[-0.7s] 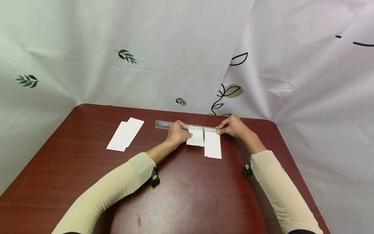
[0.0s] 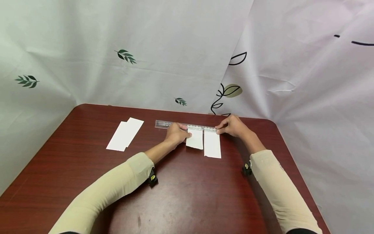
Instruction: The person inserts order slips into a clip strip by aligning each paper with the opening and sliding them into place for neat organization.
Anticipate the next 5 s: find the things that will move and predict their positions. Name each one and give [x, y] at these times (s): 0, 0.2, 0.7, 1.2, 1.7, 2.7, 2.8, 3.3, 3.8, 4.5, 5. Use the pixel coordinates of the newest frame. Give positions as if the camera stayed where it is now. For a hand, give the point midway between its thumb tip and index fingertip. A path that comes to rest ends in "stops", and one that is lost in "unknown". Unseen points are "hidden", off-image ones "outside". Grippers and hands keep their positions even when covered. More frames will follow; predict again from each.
left hand: [187, 134] [187, 135] [187, 135] [188, 135] [188, 134] [192, 134] [192, 134] [193, 134] [184, 134] [126, 128] [122, 130]

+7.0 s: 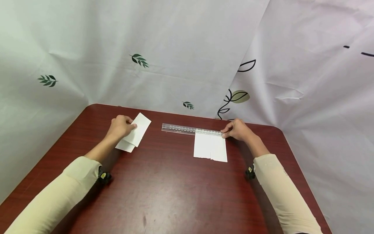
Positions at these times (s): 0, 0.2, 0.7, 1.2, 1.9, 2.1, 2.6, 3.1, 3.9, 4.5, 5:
white paper slip with torn edge: [138, 129] [140, 130] [145, 133] [150, 136] [159, 138] [162, 138] [167, 138] [168, 138] [172, 138] [178, 138] [182, 139]
left hand: [130, 125] [131, 127] [136, 131] [142, 134] [152, 133] [154, 133] [158, 134] [160, 133] [163, 134] [169, 135] [174, 136]

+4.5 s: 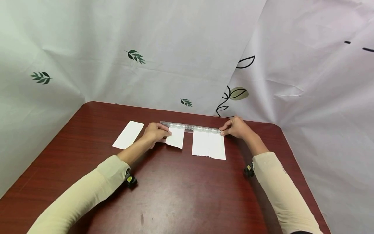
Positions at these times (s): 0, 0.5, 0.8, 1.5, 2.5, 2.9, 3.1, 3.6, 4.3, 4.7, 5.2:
white paper slip with torn edge: [176, 136] [180, 137] [183, 137] [182, 137] [185, 139] stops
left hand: [167, 133] [172, 134] [174, 134] [174, 134] [177, 134] [174, 135] [167, 136] [129, 130] [115, 135] [117, 134] [119, 134]

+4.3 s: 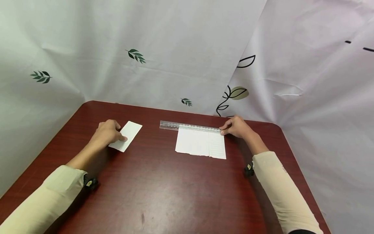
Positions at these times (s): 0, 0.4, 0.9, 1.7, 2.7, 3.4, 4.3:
white paper slip: [126, 136] [127, 136] [128, 137] [136, 135] [153, 139] [156, 135] [160, 135]
left hand: [116, 134] [117, 133] [119, 134] [129, 130] [146, 136] [148, 130] [153, 130]

